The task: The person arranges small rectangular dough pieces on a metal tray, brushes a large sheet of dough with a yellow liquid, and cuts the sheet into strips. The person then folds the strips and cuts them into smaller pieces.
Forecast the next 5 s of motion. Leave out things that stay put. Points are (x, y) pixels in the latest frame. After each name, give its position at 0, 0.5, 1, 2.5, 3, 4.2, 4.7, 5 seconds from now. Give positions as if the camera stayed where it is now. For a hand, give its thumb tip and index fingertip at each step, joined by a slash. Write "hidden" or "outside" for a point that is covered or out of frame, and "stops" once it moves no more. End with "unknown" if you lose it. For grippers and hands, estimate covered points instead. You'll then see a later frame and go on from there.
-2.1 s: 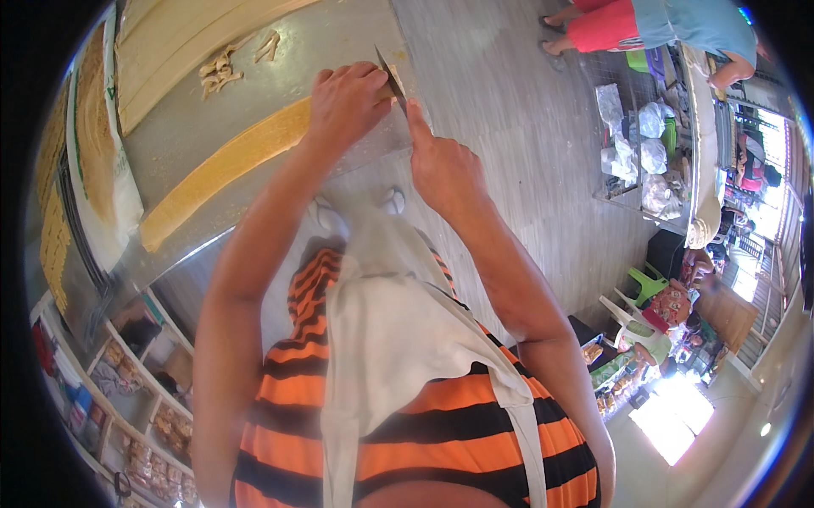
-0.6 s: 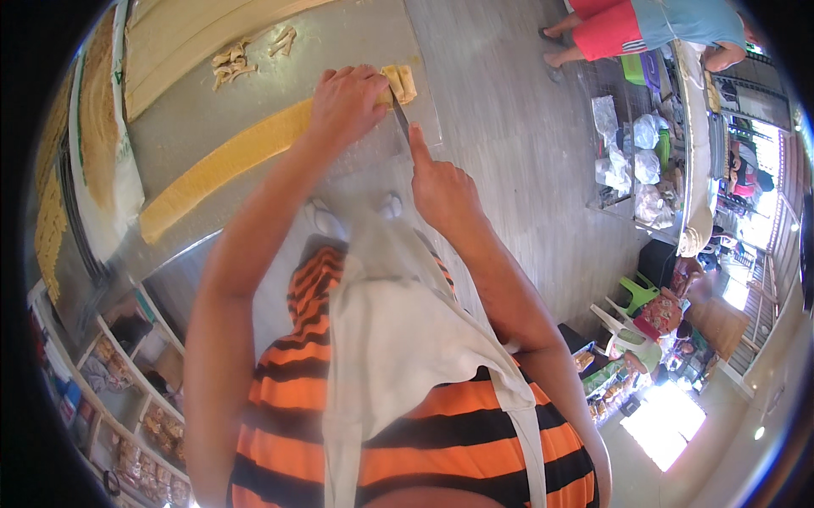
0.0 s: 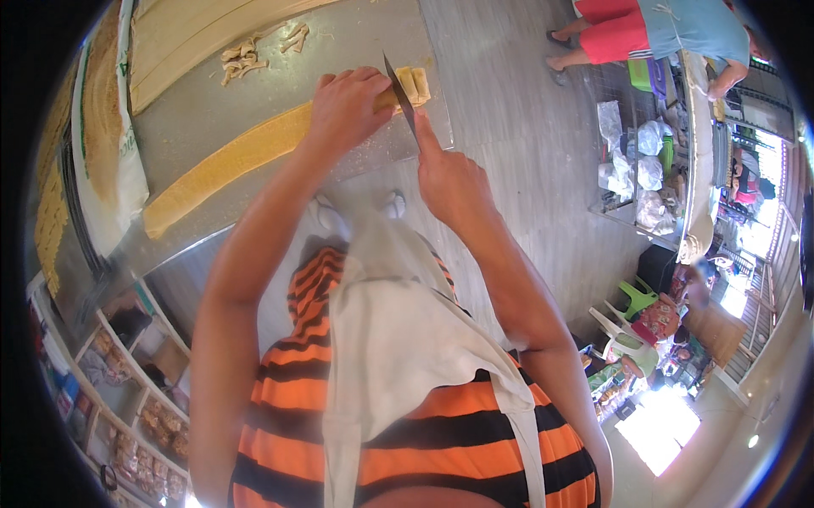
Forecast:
kitchen knife: (404, 102) (412, 141) (384, 100) (391, 124) (400, 120) (407, 133) (369, 111) (375, 118)
left hand: (386, 108)/(383, 87) (384, 112)/(386, 88) (376, 112)/(375, 96) (273, 97)/(270, 88) (338, 126)/(334, 99) (355, 119)/(353, 92) stops
right hand: (428, 162)/(425, 117) (434, 211)/(434, 157) (403, 165)/(400, 118) (393, 189)/(399, 130) (410, 174)/(419, 128) (418, 187)/(429, 135) (387, 165)/(390, 117) (392, 181)/(395, 135)

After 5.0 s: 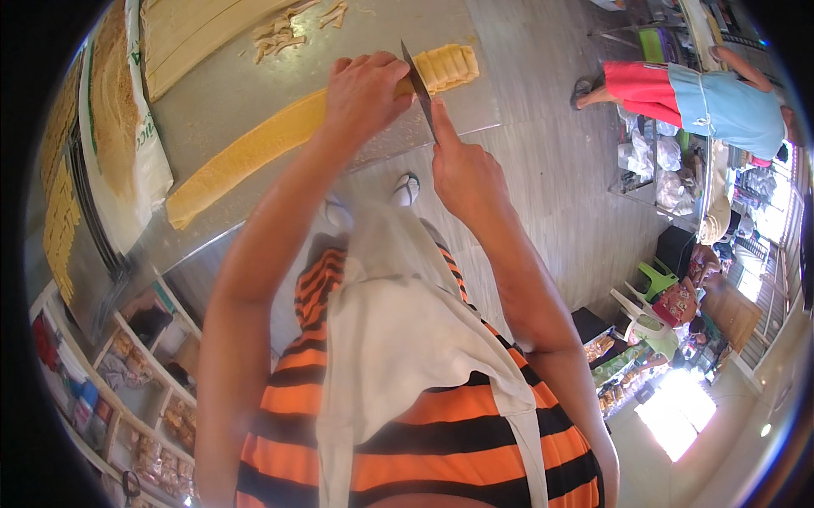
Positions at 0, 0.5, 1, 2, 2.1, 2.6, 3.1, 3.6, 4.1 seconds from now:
kitchen knife: (422, 94) (432, 135) (402, 76) (399, 98) (417, 138) (398, 96) (416, 132) (371, 73) (408, 116)
left hand: (404, 96)/(401, 74) (399, 94)/(397, 71) (390, 93)/(390, 71) (382, 99)/(381, 80) (384, 101)/(381, 80) (377, 98)/(374, 76) (372, 99)/(365, 73) (367, 97)/(368, 73) (361, 108)/(350, 83)
right hand: (443, 157)/(443, 111) (456, 201)/(455, 149) (421, 136)/(420, 92) (415, 147)/(416, 102) (442, 192)/(438, 144) (422, 154)/(417, 106) (436, 193)/(438, 141) (396, 130)/(392, 83) (426, 174)/(431, 123)

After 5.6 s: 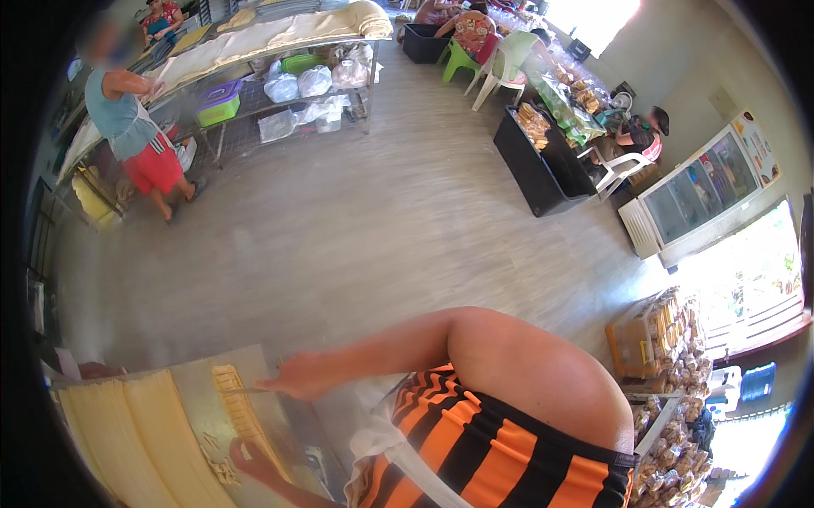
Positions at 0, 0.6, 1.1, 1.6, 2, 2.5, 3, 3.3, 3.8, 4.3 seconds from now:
kitchen knife: (248, 390) (246, 397) (246, 417) (248, 426) (249, 409) (245, 427) (245, 429) (273, 420) (252, 432) (285, 423)
left hand: (244, 441)/(236, 440) (234, 453)/(224, 453) (264, 468)/(249, 469) (274, 482)/(266, 484) (267, 458)/(260, 461) (263, 432)/(245, 434) stops
right hand: (296, 389)/(261, 383) (290, 395)/(257, 388) (290, 415)/(254, 408) (283, 416)/(250, 410) (280, 403)/(248, 394) (274, 418)/(246, 415) (276, 420)/(251, 418) (303, 412)/(274, 409) (282, 422)/(254, 420) (315, 417)/(284, 410)

